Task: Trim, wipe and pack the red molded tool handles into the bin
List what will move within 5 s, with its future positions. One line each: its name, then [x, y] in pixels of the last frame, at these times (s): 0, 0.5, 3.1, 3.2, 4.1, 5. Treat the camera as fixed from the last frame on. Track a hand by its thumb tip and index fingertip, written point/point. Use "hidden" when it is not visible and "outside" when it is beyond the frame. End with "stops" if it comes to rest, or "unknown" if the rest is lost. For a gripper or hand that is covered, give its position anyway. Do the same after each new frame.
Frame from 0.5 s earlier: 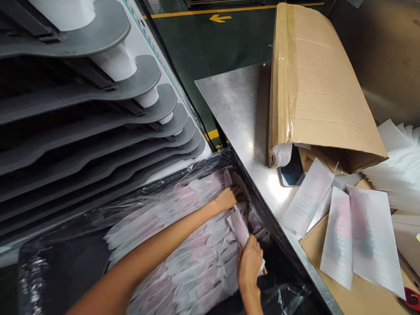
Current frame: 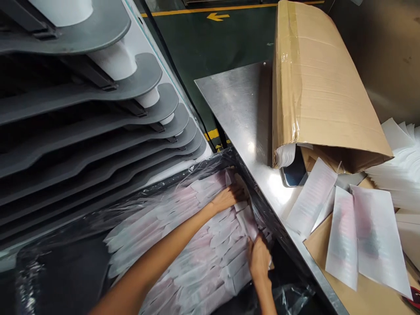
red handle in white sleeve: [230, 180] [233, 181] [241, 188] stops
red handle in white sleeve: [252, 230] [258, 227] hidden hidden hidden [264, 235]
left hand: [237, 200]/[241, 198] [244, 199]/[247, 188] unknown

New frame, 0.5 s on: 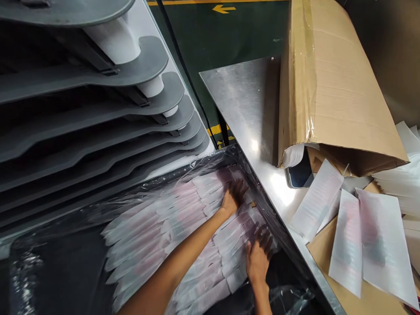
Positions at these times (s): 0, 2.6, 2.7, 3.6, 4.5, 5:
red handle in white sleeve: [235, 179] [243, 187] stops
red handle in white sleeve: [259, 227] hidden hidden hidden [265, 235] [265, 235]
right hand: [252, 243]/[255, 238] [231, 213]/[234, 207] [231, 212]/[234, 207] [198, 204]/[200, 196] [206, 229]/[207, 220] [213, 251]/[213, 241]

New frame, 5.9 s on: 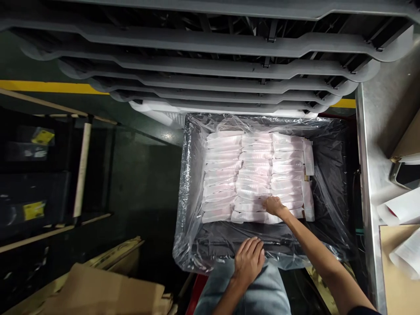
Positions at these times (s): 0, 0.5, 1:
right hand: [263, 209]/[264, 204] [262, 211]/[263, 205] [227, 222]/[230, 214]

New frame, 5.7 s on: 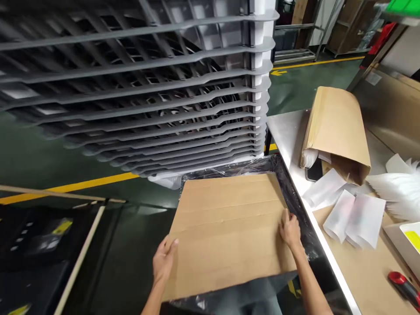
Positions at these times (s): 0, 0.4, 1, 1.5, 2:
flat cardboard sheet: [230, 232] [237, 220] [237, 214] [237, 216] [235, 211]
right hand: [279, 220]/[286, 209] [262, 204]/[265, 192] [249, 202]/[255, 186] [244, 199]/[251, 182] [253, 200]/[256, 193]

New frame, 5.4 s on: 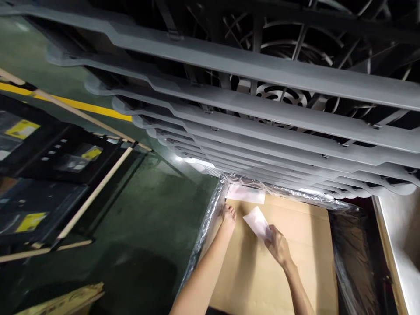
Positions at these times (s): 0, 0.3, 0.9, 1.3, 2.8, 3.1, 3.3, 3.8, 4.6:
red handle in white sleeve: [259, 224] [241, 204] [243, 201] [245, 205] stops
red handle in white sleeve: outside outside outside outside hidden hidden hidden [242, 217] [242, 217]
red handle in white sleeve: outside outside outside outside hidden hidden hidden [236, 235] [238, 224]
left hand: [230, 201]/[232, 202] [229, 217]/[233, 217] [228, 201]/[231, 202] unknown
right hand: [266, 240]/[265, 230] [247, 212]/[250, 204] [253, 210]/[256, 206] [311, 278]/[307, 268] unknown

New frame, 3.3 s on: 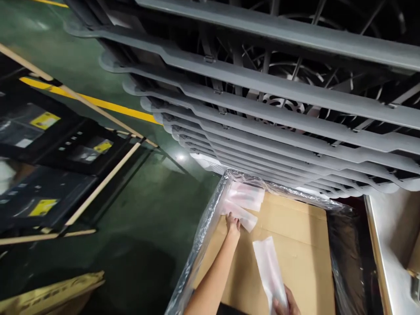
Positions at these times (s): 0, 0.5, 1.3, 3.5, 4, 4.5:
red handle in white sleeve: hidden [235, 227] [238, 218] hidden hidden hidden

